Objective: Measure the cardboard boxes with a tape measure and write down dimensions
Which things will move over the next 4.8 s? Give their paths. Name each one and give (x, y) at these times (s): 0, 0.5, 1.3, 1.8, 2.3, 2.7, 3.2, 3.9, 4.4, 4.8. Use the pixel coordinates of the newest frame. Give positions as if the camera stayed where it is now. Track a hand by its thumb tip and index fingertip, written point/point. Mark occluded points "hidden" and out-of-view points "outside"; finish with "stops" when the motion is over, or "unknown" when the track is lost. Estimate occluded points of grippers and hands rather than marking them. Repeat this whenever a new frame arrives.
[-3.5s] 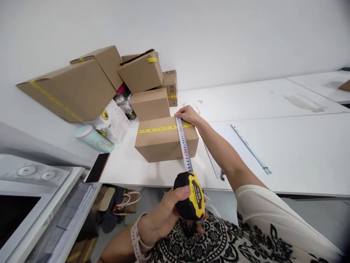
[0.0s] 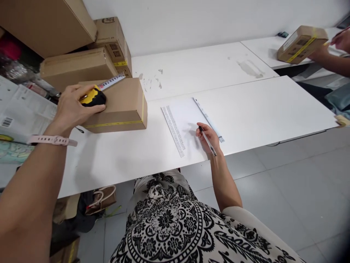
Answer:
black and clear pen: (207, 140) (214, 130) (202, 149) stops
left hand: (109, 109)/(91, 89) (155, 139)/(155, 129) (183, 166)/(187, 159) stops
right hand: (202, 130)/(195, 125) (198, 128)/(194, 136) (184, 150)/(191, 154) stops

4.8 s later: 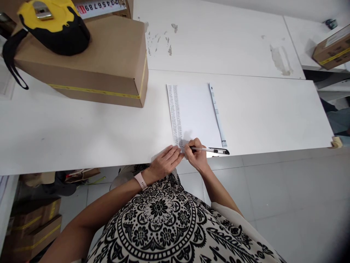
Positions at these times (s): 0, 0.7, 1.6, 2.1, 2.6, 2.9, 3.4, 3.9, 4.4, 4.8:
yellow and black tape measure: (55, 26) (55, 26) (55, 26) (55, 26) (47, 23) (53, 25) (65, 100) (56, 82) (56, 59) (33, 58)
cardboard box with yellow tape: (87, 64) (87, 64) (87, 64) (87, 64) (87, 64) (87, 64) (101, 102) (98, 104) (86, 105) (77, 128)
black and clear pen: (207, 150) (208, 150) (209, 150) (201, 142) (189, 136) stops
left hand: (177, 160)/(184, 154) (179, 160)/(184, 154) (179, 160)/(184, 154) (177, 159)/(181, 148) (63, 39)/outside (60, 34)/(51, 21) (75, 108)/(53, 80) (67, 91)/(54, 67) (35, 14)/(74, 51) (12, 19)/(59, 53)
right hand: (185, 144)/(192, 150) (186, 145)/(192, 150) (187, 144)/(192, 149) (198, 130)/(194, 124) (188, 129)/(190, 115) (157, 129)/(162, 108) (143, 126)/(156, 103) (132, 117)/(127, 108) (131, 111)/(132, 111) (127, 86)/(127, 68)

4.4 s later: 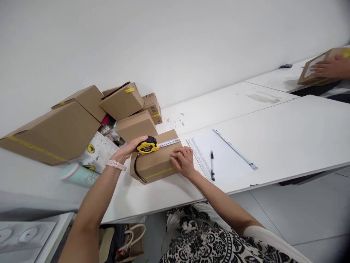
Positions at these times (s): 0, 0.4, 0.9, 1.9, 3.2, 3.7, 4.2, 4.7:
yellow and black tape measure: (147, 145) (141, 147) (138, 163) (106, 203) (215, 199) (215, 201) (169, 216) (127, 205)
cardboard box with yellow tape: (157, 157) (154, 168) (153, 170) (153, 171) (153, 171) (153, 171) (153, 171) (155, 167)
left hand: (148, 136)/(151, 141) (143, 139)/(146, 143) (137, 152)/(143, 157) (102, 193)/(113, 200) (218, 200)/(209, 192) (217, 200)/(210, 192) (175, 245)/(160, 193) (127, 214)/(126, 191)
right hand: (172, 157)/(173, 158) (169, 147)/(168, 140) (166, 149)/(165, 142) (168, 150)/(166, 143) (156, 141)/(158, 145) (159, 141)/(161, 143) (193, 131)/(188, 133) (184, 167)/(184, 153)

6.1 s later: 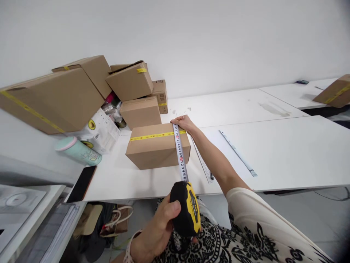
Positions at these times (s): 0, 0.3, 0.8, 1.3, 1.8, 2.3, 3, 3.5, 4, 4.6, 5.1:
yellow and black tape measure: (185, 208) (190, 208) (184, 200) (112, 181) (118, 164) (134, 149) (148, 135) stops
black and clear pen: (212, 175) (212, 175) (212, 175) (212, 175) (212, 175) (212, 175) (242, 163) (228, 173) (230, 170) stops
left hand: (178, 200)/(191, 196) (185, 202)/(196, 192) (184, 198)/(187, 183) (111, 187)/(110, 166) (107, 165)/(118, 154) unknown
right hand: (170, 122)/(172, 125) (170, 122)/(172, 125) (174, 127)/(172, 131) (200, 161)/(195, 155) (188, 160)/(191, 145) (207, 146)/(208, 147) (232, 163)/(232, 163) (217, 173)/(216, 171) (218, 173)/(223, 176) (218, 175)/(224, 180) (217, 175)/(223, 180)

